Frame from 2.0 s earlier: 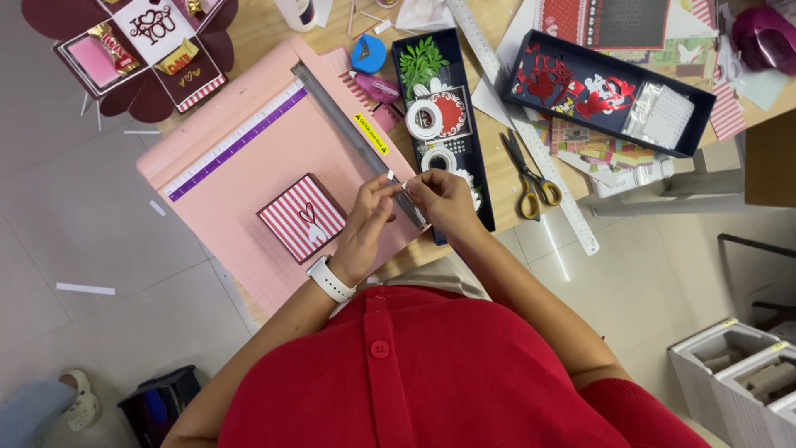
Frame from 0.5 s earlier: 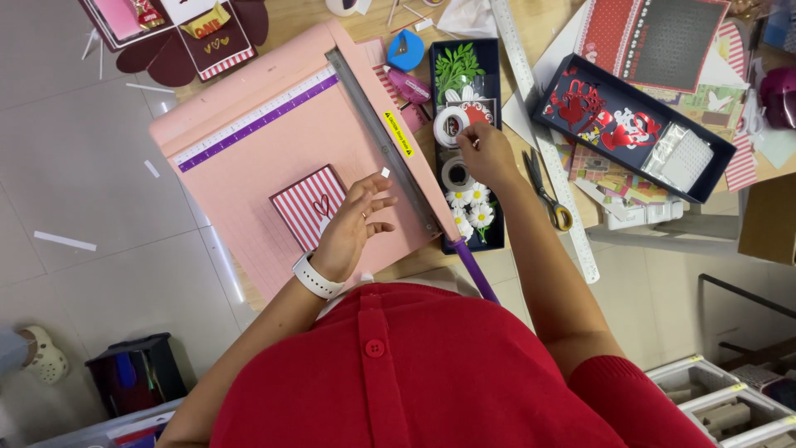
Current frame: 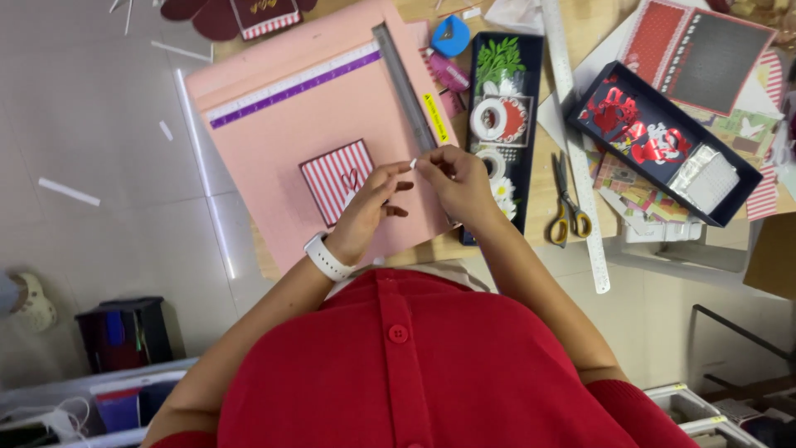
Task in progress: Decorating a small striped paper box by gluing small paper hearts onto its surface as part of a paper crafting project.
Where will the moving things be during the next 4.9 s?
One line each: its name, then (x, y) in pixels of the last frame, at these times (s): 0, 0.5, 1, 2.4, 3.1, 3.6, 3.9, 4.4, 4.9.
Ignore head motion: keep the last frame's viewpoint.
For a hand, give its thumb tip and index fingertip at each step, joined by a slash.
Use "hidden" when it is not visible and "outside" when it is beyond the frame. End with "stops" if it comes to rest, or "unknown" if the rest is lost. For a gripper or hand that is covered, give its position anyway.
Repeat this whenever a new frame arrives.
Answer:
small paper heart, red with white back: (351, 199) (351, 199) (350, 199) (350, 202) (330, 208) (360, 207) (399, 209) (449, 192) (457, 183)
tiny piece of white foam tape: (413, 163) (371, 169) hidden hidden hidden hidden hidden hidden hidden
left hand: (393, 178)/(408, 162) (324, 196)/(318, 179) (352, 240)/(348, 213) (350, 236)/(343, 212) (333, 219)/(324, 197) (361, 211)/(357, 194) (397, 213)/(396, 192) (448, 192)/(446, 184) (457, 185)/(455, 172)
right hand: (423, 161)/(423, 159) (378, 168)/(380, 166) (356, 193)/(360, 191) (347, 194)/(355, 198) (340, 214)/(339, 207) (372, 211)/(369, 206) (407, 209)/(403, 206) (571, 229)/(591, 211) (544, 243)/(551, 219)

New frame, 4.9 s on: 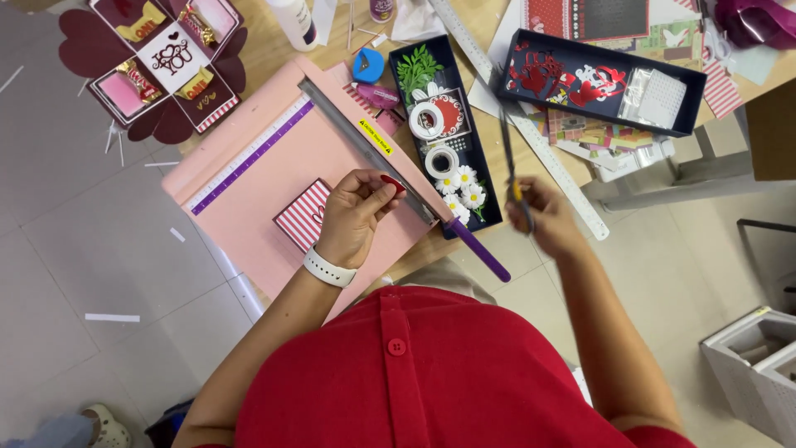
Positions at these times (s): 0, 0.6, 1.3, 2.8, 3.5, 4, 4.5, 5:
small paper heart, red with white back: (392, 184) (397, 187) (402, 190) (383, 214) (381, 211) (383, 212) (388, 205) (388, 201)
scissors with yellow and gray handles: (512, 180) (451, 229) (454, 228) (505, 160) stops
left hand: (392, 186)/(387, 176) (398, 190)/(393, 179) (403, 192)/(396, 185) (384, 224)/(379, 203) (391, 225)/(382, 211) (395, 226)/(385, 212) (396, 221)/(386, 211) (385, 211)/(374, 210)
right hand: (506, 209)/(507, 186) (459, 262)/(454, 237) (462, 263)/(460, 238) (388, 213)/(385, 210) (385, 212)/(380, 208) (387, 210)/(383, 208) (394, 204)/(393, 205) (398, 198)/(399, 199)

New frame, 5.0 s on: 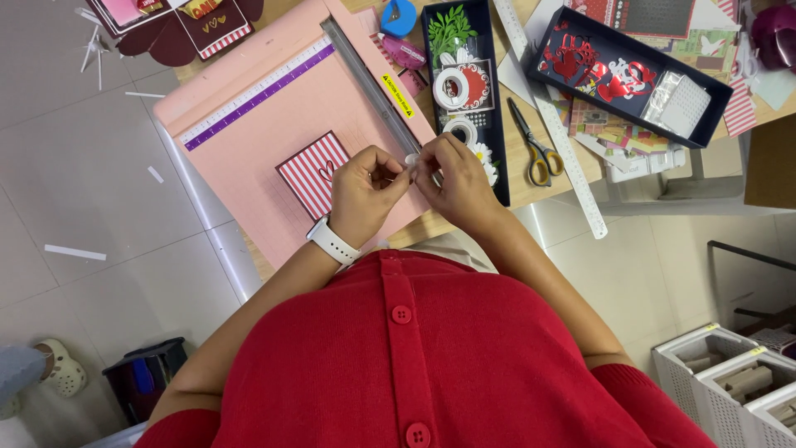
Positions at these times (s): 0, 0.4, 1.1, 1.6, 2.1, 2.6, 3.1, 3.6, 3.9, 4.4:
small paper heart, red with white back: (412, 163) (401, 153) (332, 148) (300, 170) (314, 156) (311, 158) (311, 160) (311, 158) (312, 151) (302, 168)
left hand: (408, 173)/(397, 170) (396, 165)/(394, 149) (325, 157)/(322, 145) (294, 177)/(293, 171) (308, 165)/(307, 156) (305, 169)/(305, 160) (305, 168)/(304, 160) (306, 166)/(305, 158) (307, 159)/(307, 152) (296, 177)/(295, 169)
right hand: (422, 161)/(425, 163) (530, 107)/(533, 110) (436, 13)/(436, 15) outside outside outside outside outside outside outside

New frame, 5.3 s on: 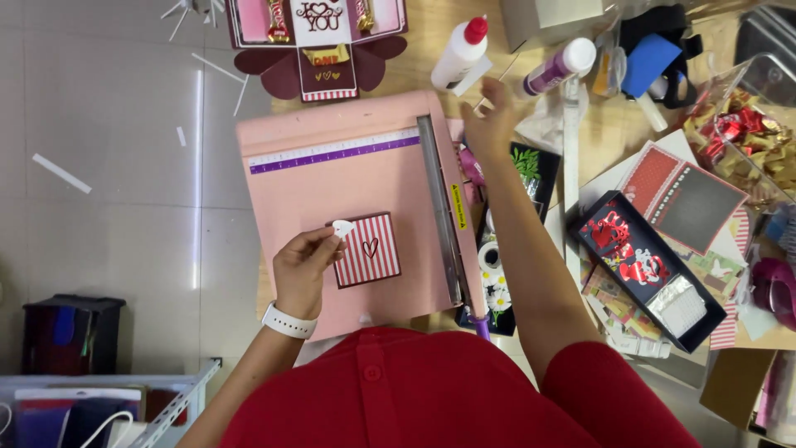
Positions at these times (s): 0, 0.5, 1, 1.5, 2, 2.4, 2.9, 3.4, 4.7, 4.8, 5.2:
small paper heart, red with white back: (343, 228) (307, 233) (359, 250) (369, 267) (329, 265) (302, 251) (296, 252) (320, 261) (334, 261) (325, 258) (278, 249)
white glue bottle with red nozzle: (459, 55) (494, 39) (646, 223) (486, 288) (456, 224) (403, 194) (402, 158) (385, 178) (396, 160) (395, 152) (338, 182)
left hand: (336, 239)/(333, 229) (301, 244)/(296, 238) (349, 257)/(338, 253) (359, 273)/(347, 264) (323, 273)/(312, 265) (296, 265)/(289, 252) (289, 264)/(277, 255) (315, 267)/(301, 259) (325, 271)/(311, 266) (315, 269)/(300, 264) (269, 253)/(248, 261)
right hand: (467, 103)/(492, 78) (462, 75)/(489, 56) (678, 250)/(678, 194) (497, 278)/(541, 238) (520, 201)/(485, 196) (420, 164)/(403, 170) (415, 146)/(396, 150) (325, 261)/(323, 250) (374, 192)/(416, 148) (368, 181)/(400, 146) (378, 178)/(332, 145)

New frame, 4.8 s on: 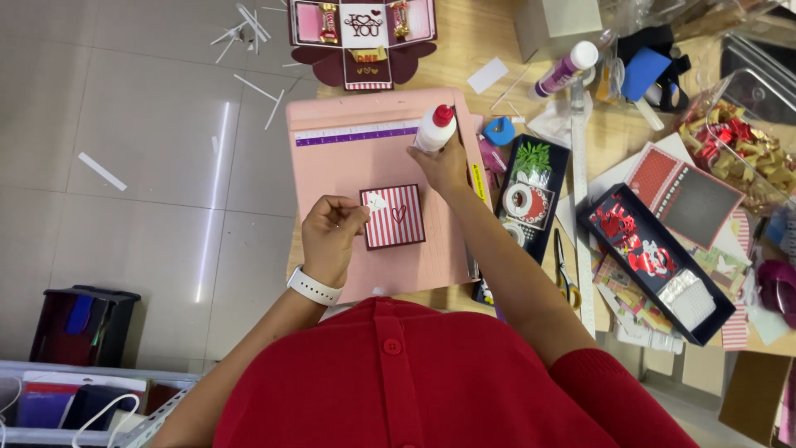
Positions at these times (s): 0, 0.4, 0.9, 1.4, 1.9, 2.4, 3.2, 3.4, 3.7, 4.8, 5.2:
small paper heart, red with white back: (377, 202) (336, 193) (334, 193) (328, 191) (330, 191) (332, 191) (337, 193) stops
white glue bottle with red nozzle: (434, 131) (396, 130) (364, 148) (352, 155) (347, 157) (342, 159) (347, 173) (350, 174) (347, 176) (342, 186) (343, 189)
left hand: (368, 211)/(355, 206) (328, 197)/(309, 201) (325, 195)/(306, 204) (321, 194)/(302, 203) (321, 193)/(302, 202) (322, 190)/(303, 201) (328, 193)/(310, 201) (330, 194)/(312, 202) stops
right hand: (409, 155)/(438, 127) (433, 126)/(398, 94) (396, 123)/(361, 118) (384, 130)/(355, 129) (381, 131)/(363, 134) (376, 123)/(358, 127) (401, 147)/(389, 144) (396, 149)/(393, 148) (390, 145)/(391, 150) (385, 158)/(387, 158) (388, 159)/(390, 160)

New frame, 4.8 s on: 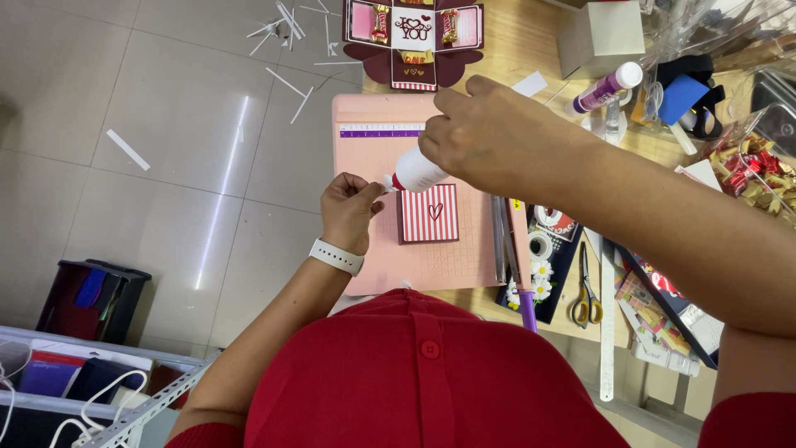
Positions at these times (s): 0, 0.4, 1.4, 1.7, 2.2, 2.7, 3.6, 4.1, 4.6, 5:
small paper heart, red with white back: (387, 183) (389, 182) (402, 147) (411, 140) (413, 134) (452, 140) (458, 150) (459, 149) (457, 156) (459, 157)
white glue bottle with red nozzle: (424, 163) (427, 165) (560, 68) (560, 57) (530, 58) stops
left hand: (382, 185)/(363, 191) (382, 185)/(364, 191) (394, 153)/(376, 158) (404, 146)/(387, 148) (406, 141)/(391, 143) (446, 149)/(439, 155) (448, 159)/(439, 164) (452, 158)/(444, 163) (449, 162)/(437, 163) (449, 165)/(437, 166)
right hand: (454, 145)/(455, 146) (457, 146)/(458, 148) (556, 102)/(554, 82) (528, 70)/(559, 59) (509, 92)/(546, 73) (458, 150)/(462, 145) (472, 153)/(472, 155) (466, 153)/(468, 155) (474, 157)/(477, 159) (472, 160)/(474, 158)

